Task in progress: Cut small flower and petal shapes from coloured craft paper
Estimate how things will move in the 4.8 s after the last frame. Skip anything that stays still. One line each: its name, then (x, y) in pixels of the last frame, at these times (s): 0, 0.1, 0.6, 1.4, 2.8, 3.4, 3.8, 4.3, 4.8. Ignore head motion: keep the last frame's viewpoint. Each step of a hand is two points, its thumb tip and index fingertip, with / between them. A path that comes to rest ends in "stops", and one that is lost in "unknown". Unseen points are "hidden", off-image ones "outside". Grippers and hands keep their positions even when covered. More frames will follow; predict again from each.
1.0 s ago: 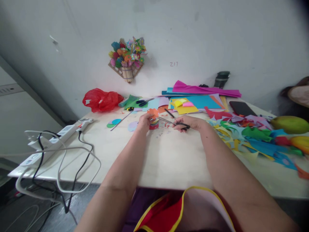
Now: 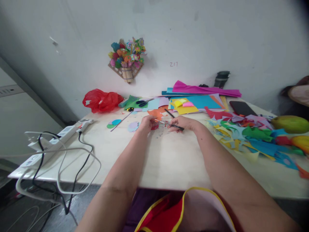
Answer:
right hand: (166, 133)/(170, 130) (166, 132)/(169, 129) (166, 131)/(169, 129) (166, 131)/(168, 129) (168, 131)/(174, 130) (167, 120)/(166, 121) (161, 118)/(162, 118) stops

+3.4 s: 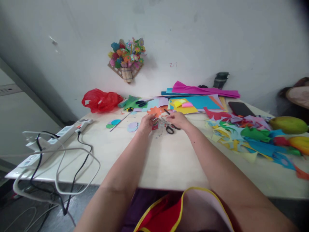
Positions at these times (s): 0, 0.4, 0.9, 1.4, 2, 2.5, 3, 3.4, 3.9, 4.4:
black-handled scissors: (168, 126) (168, 126) (168, 126) (168, 126) (168, 126) (168, 126) (170, 123) (174, 119) (172, 120) (170, 120)
right hand: (166, 121)/(166, 122) (161, 118)/(161, 118) (161, 119)/(162, 119) (161, 118)/(162, 118) (162, 118)/(164, 118) (172, 127)/(171, 122) (172, 125)/(171, 122) (168, 119)/(169, 120) (163, 121)/(168, 124) (162, 121)/(166, 124)

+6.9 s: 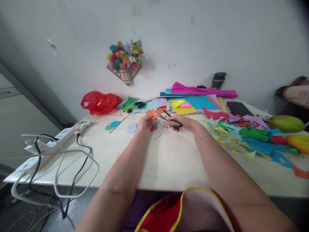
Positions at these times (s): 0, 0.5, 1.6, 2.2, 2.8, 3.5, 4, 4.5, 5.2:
right hand: (163, 125)/(170, 127) (168, 131)/(171, 129) (167, 131)/(171, 129) (167, 130)/(170, 129) (166, 130)/(171, 128) stops

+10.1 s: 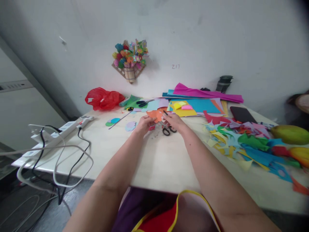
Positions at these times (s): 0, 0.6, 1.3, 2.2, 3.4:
orange paper flower: (156, 116) (160, 117) (169, 113) (170, 113) (171, 112)
left hand: (157, 118)/(155, 117) (161, 120)/(159, 120) (169, 128)/(165, 107) (172, 132)/(164, 106) (174, 130)/(178, 120)
right hand: (161, 116)/(163, 122) (159, 117)/(167, 120) (168, 111)/(173, 115) (171, 112)/(174, 115) (173, 112)/(175, 115)

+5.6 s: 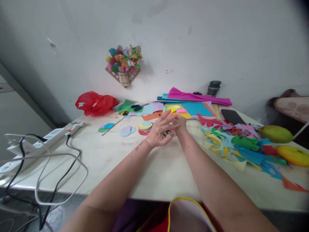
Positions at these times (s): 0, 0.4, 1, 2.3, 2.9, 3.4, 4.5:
orange paper flower: hidden (169, 116) (168, 116) (169, 116) (159, 119) (157, 120) (156, 121)
left hand: (174, 133)/(181, 127) (174, 135)/(180, 126) (170, 133)/(174, 122) (164, 127)/(161, 114) (154, 118)/(153, 120) (157, 124)/(153, 126) (158, 124)/(154, 125)
right hand: (169, 118)/(172, 120) (169, 116)/(172, 120) (168, 117)/(170, 119) (168, 114)/(173, 117) (159, 118)/(165, 121) (157, 119)/(163, 122) (157, 122)/(162, 123)

